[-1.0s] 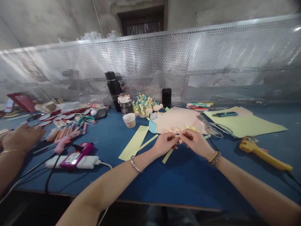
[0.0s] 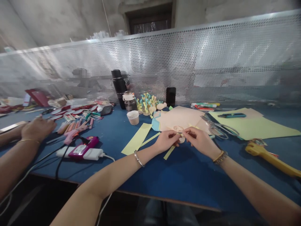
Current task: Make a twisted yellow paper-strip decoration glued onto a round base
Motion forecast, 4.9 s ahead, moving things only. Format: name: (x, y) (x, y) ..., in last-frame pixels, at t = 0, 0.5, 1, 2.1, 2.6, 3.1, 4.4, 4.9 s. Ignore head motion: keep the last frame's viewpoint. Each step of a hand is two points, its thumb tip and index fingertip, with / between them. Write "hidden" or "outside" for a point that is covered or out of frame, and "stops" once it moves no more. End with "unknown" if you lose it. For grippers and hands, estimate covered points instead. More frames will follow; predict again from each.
narrow yellow paper strip with a twisted end: (172, 148) (172, 149) (172, 148) (172, 148) (172, 147) (172, 147) (173, 142) (173, 141)
left hand: (182, 135)/(181, 139) (182, 135)/(182, 139) (182, 135)/(182, 139) (182, 134)/(181, 138) (181, 132)/(182, 137) (180, 131)/(179, 139) (158, 107)/(157, 105) (157, 105)/(156, 102)
right hand: (184, 133)/(183, 135) (192, 127)/(190, 127) (191, 126)/(189, 127) (187, 134)/(185, 129) (185, 137)/(182, 135) (182, 135)/(182, 137) (183, 138)/(184, 140) (184, 139)/(185, 141)

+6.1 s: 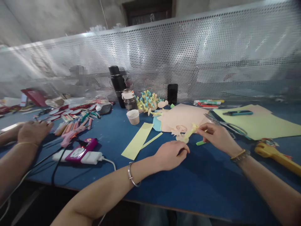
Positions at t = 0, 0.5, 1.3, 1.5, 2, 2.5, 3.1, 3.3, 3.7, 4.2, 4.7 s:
narrow yellow paper strip with a twisted end: (188, 134) (189, 133) (176, 142) (168, 111) (166, 106) (165, 103) (165, 103) (165, 102) (160, 89) (166, 162) (170, 155)
left hand: (185, 151)/(190, 153) (186, 152)/(190, 156) (185, 127)/(184, 133) (173, 101)/(172, 101) unknown
right hand: (197, 131)/(198, 132) (199, 129)/(200, 131) (190, 118)/(190, 121) (185, 102)/(184, 101) unknown

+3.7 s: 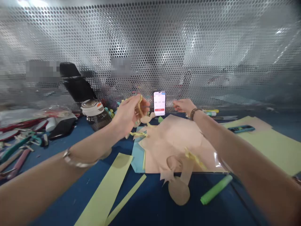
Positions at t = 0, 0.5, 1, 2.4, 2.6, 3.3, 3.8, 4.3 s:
narrow yellow paper strip with a twisted end: (140, 107) outside outside outside outside outside outside outside
left hand: (143, 97)/(146, 103) outside (191, 205)/(194, 218) (178, 193)/(182, 192) (178, 193)/(181, 193) (178, 194)/(179, 198) (178, 192)/(177, 200) (180, 196)/(182, 198)
right hand: (172, 102)/(172, 102) outside/(179, 219) (190, 208)/(182, 195) (178, 199)/(179, 197) (178, 198)/(179, 199) (180, 199)/(183, 205) stops

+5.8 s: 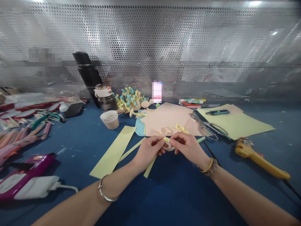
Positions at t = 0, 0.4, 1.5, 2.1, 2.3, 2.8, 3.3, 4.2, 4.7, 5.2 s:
narrow yellow paper strip with a twisted end: (152, 161) (152, 162) (152, 161) (152, 163) (152, 163) (151, 165) (151, 164) (150, 168) (167, 140) (167, 139)
left hand: (167, 141)/(169, 142) (166, 140)/(167, 144) (165, 139)/(166, 143) (167, 141)/(167, 142) (166, 141)/(167, 143) (166, 141)/(167, 144) (163, 138)/(165, 145) (166, 140)/(166, 144) (162, 139)/(163, 132) (166, 141)/(167, 144)

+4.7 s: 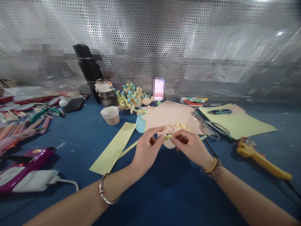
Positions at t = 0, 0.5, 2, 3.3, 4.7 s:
left hand: (163, 136)/(164, 129) (167, 138)/(168, 141) (165, 138)/(167, 142) (168, 139)/(168, 144) (167, 140)/(166, 145)

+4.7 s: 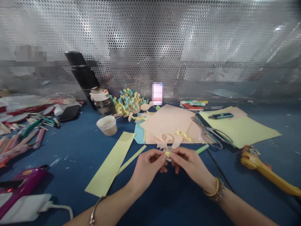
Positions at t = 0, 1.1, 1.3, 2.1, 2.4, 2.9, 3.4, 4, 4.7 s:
narrow yellow paper strip with a twisted end: (168, 154) (168, 156) (168, 155) (168, 154) (169, 155) (161, 170) (158, 175) stops

